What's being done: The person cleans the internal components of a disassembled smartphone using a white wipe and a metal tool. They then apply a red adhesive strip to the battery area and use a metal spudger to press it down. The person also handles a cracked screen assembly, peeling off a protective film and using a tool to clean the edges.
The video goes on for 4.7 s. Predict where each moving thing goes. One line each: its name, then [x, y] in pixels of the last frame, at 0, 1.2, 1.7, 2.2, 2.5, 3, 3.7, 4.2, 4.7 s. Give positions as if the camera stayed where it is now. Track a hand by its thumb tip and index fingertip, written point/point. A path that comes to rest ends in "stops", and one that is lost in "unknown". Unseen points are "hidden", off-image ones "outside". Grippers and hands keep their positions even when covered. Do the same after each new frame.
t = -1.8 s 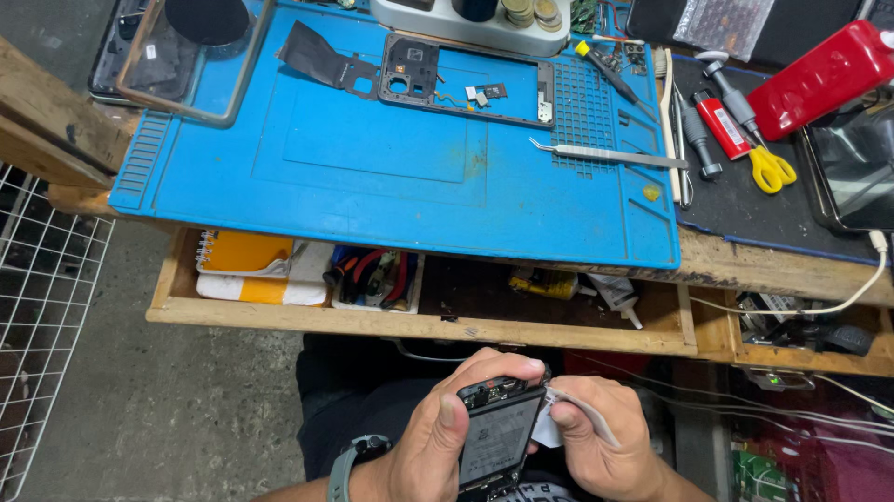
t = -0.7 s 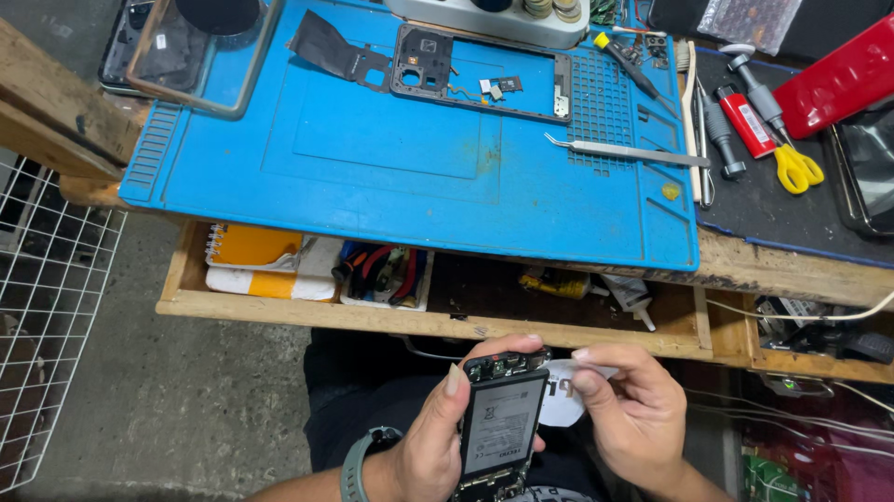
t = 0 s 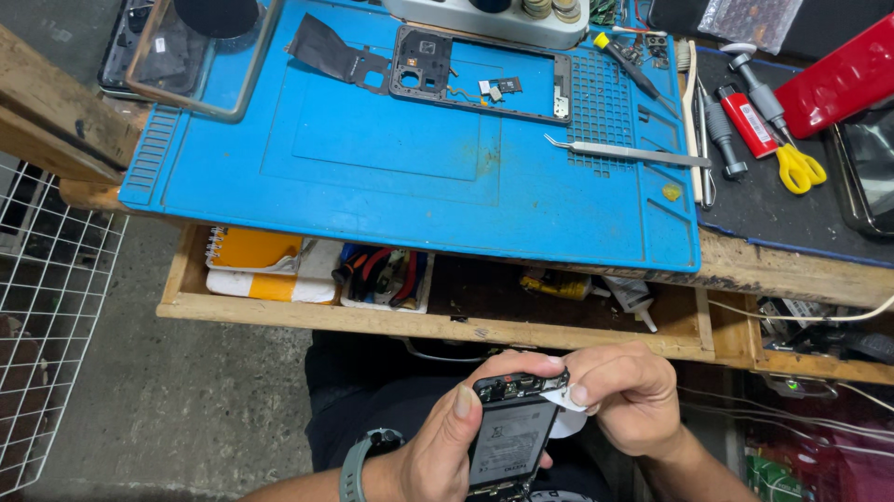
opened smartphone body: [508, 441] [515, 445] [498, 431] [483, 432] [477, 429] [495, 436] [491, 427] [501, 433] [506, 439]
phone battery with grey label: [508, 443] [515, 448] [499, 430] [485, 429] [478, 426] [496, 436] [492, 424] [501, 435] [504, 446]
thin white plastic sheet: [566, 411] [589, 428] [575, 386] [559, 396] [552, 400] [546, 411] [546, 396] [563, 401] [570, 413]
left hand: [465, 387]/[556, 367] [477, 391]/[566, 383] [450, 371]/[529, 359] [434, 368]/[513, 353] [425, 366]/[503, 349] [442, 385]/[525, 360] [431, 366]/[518, 345] [442, 378]/[529, 358] [450, 393]/[542, 377]
right hand: [580, 390]/[583, 399] [575, 428]/[579, 413] [558, 390]/[523, 396] [528, 399]/[501, 416] [516, 406]/[497, 418] [557, 393]/[558, 379] [556, 381]/[553, 363] [561, 393]/[567, 382] [565, 404]/[567, 402]

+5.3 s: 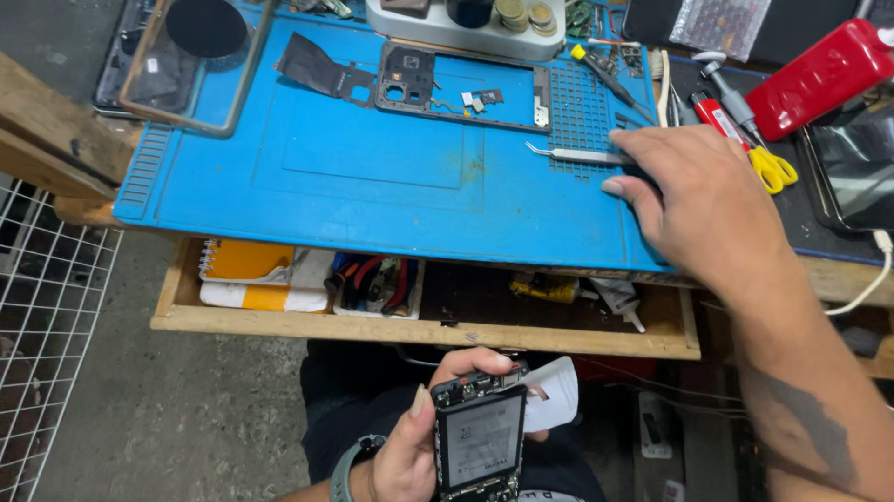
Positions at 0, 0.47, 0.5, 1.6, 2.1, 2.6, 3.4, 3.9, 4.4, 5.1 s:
thin white plastic sheet: [549, 395] [539, 387] [539, 386] [544, 397] [542, 396] [544, 411] [547, 418] [542, 412] [540, 399] [539, 395]
curved metal tweezers: [603, 156] [699, 212] [753, 231] [623, 342] [635, 359] [625, 365] [610, 353] [599, 348] [591, 340] [588, 340]
left hand: [417, 383]/[502, 361] [410, 366]/[510, 353] [409, 365]/[510, 354] [419, 371]/[518, 371] [413, 372]/[516, 374] [416, 380]/[526, 386] [419, 366]/[514, 390] [421, 351]/[519, 383] [426, 339]/[516, 355] [427, 337]/[515, 351]
right hand: [611, 186]/[622, 139] [661, 218]/[679, 212] [672, 236]/[693, 232] [622, 346]/[620, 326] [615, 367]/[623, 345] [607, 376]/[612, 357] [598, 366]/[591, 354] [592, 356]/[580, 351] [586, 338]/[572, 337] [585, 339]/[570, 338]

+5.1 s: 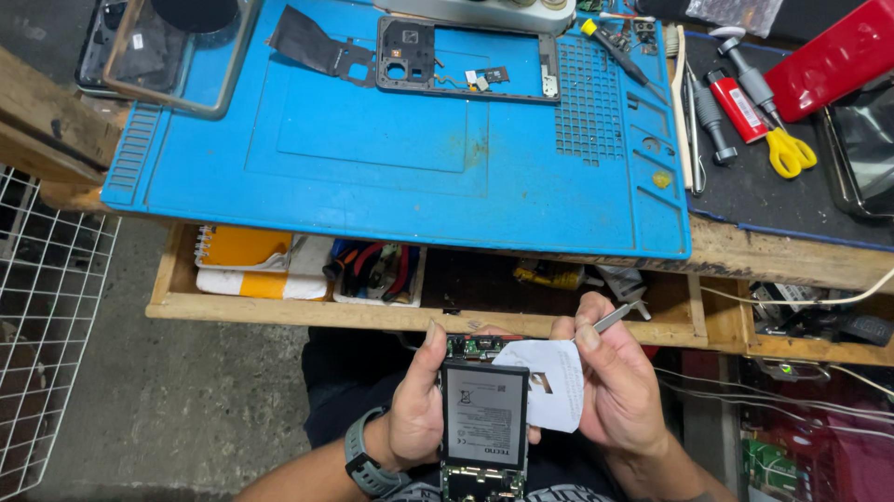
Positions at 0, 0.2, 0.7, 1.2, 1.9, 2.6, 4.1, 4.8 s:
opened smartphone body: [485, 417] [485, 417] [459, 418] [450, 392] [479, 387] [475, 390] [480, 404] [477, 424]
phone battery with grey label: [485, 414] [485, 414] [462, 426] [451, 398] [479, 379] [473, 386] [480, 404] [478, 426]
thin white plastic sheet: [546, 383] [548, 384] [522, 388] [505, 345] [540, 306] [536, 312] [547, 342] [550, 376]
curved metal tweezers: [598, 328] [598, 328] [733, 343] [603, 172] [603, 172] [603, 172] [603, 172] [719, 281]
red fluid bottle with white nozzle: [830, 61] [830, 61] [830, 61] [830, 61] [648, 216] [676, 233] outside outside
left hand: [430, 324]/[521, 338] [429, 322]/[523, 337] [383, 355]/[480, 348] [368, 339]/[457, 319] [395, 309]/[504, 283] [377, 295]/[508, 290] [405, 321]/[507, 314] [401, 376]/[522, 355]
right hand: [596, 328]/[580, 326] [594, 328]/[578, 327] [718, 345]/[726, 330] outside [637, 260]/[648, 235] [606, 295]/[597, 276] [880, 60]/outside [667, 292]/[677, 275]

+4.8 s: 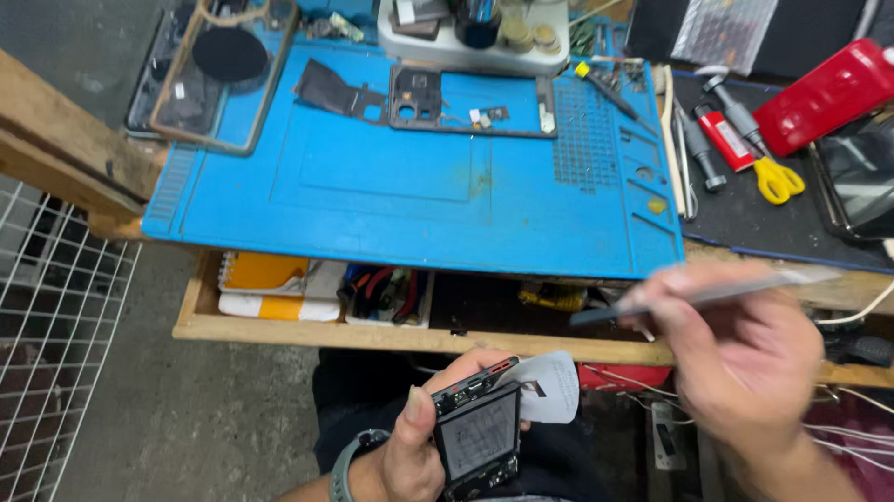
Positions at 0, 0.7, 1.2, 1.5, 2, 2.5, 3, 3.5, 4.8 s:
opened smartphone body: [478, 435] [480, 450] [484, 458] [486, 461] [481, 444] [479, 430] [477, 428] [477, 427] [474, 411]
phone battery with grey label: [479, 436] [480, 455] [484, 461] [486, 465] [481, 444] [478, 425] [475, 422] stops
thin white plastic sheet: [545, 388] [549, 416] [557, 428] [562, 445] [544, 430] [534, 406] [528, 401] [525, 400] [525, 443]
curved metal tweezers: [698, 297] [654, 369] [671, 392] [665, 395] [628, 375] [607, 359] [598, 353] [595, 353] [585, 356]
left hand: [407, 388]/[520, 371] [413, 401]/[526, 400] [423, 406]/[530, 408] [422, 399]/[529, 416] [421, 347]/[523, 388] [430, 333]/[516, 357] [433, 330]/[513, 352] [433, 331]/[510, 350] [415, 327]/[532, 372]
right hand: [648, 306]/[656, 291] [620, 384]/[617, 362] [631, 399]/[592, 398] [630, 405]/[589, 407] [617, 383]/[579, 392] [601, 359]/[566, 371] [592, 353]/[562, 364] [589, 352]/[560, 364] [614, 358]/[573, 349]

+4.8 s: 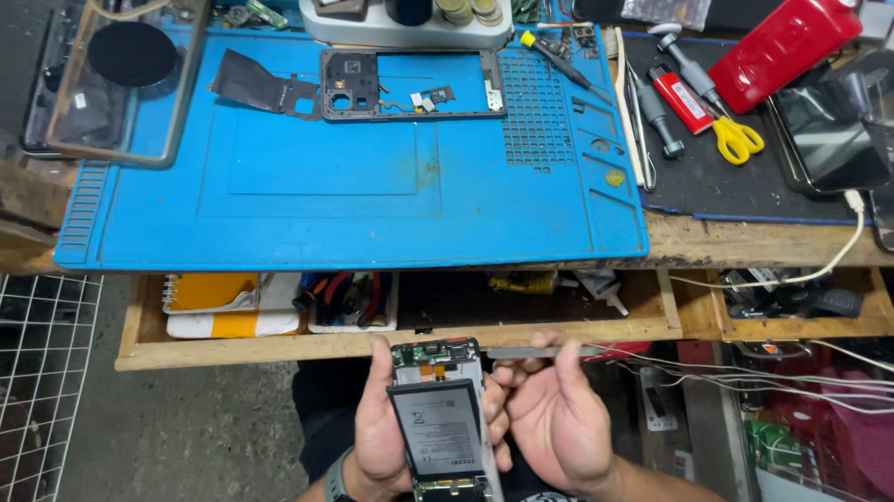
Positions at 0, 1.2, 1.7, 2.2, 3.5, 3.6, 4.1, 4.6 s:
opened smartphone body: [441, 421] [453, 32] [519, 50] [522, 50] [414, 73] [404, 69] [302, 214] [327, 205]
phone battery with grey label: [439, 430] [441, 41] [485, 74] [493, 128] [819, 69] [799, 138] [748, 237] [818, 215]
thin white plastic sheet: [492, 453] [617, 97] [635, 131] stops
curved metal tweezers: [552, 351] hidden [809, 154] stops
left hand: [375, 337]/[498, 374] outside outside outside/[509, 6] [444, 15]/outside [436, 26]/[465, 2] [375, 217]/[394, 134] [625, 209]/[674, 200]
right hand: [584, 349]/[540, 345] [597, 79]/outside [501, 88]/outside [535, 123]/[526, 100] [880, 64]/outside [836, 134]/[873, 84] [786, 246]/[785, 205] [803, 247]/[837, 192]

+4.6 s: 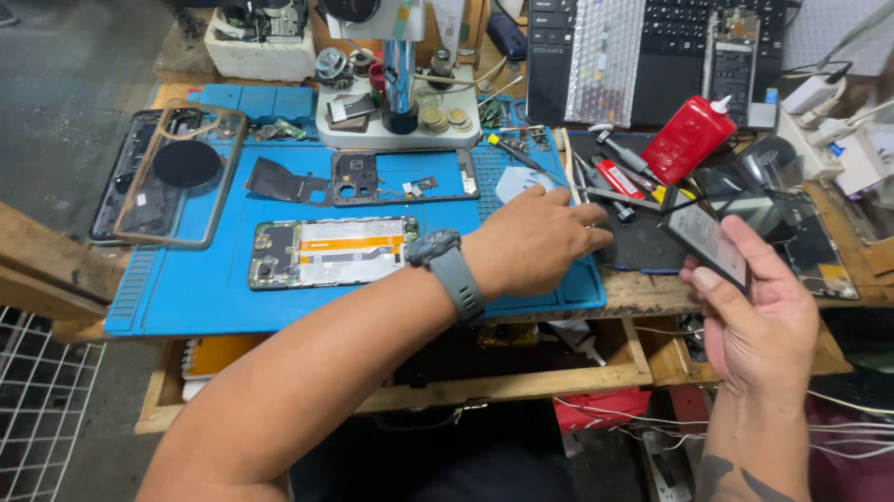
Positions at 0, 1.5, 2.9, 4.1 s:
phone battery with grey label: [710, 245] [640, 236] [631, 235] [721, 217]
curved metal tweezers: [631, 201] [616, 188] hidden [571, 151]
left hand: [565, 254]/[603, 244] [561, 224]/[570, 214] [591, 179]/[576, 155] [683, 224]/[684, 210]
right hand: [708, 273]/[725, 227] [649, 277]/[656, 224] [664, 135]/[674, 184] [721, 222]/[732, 209]

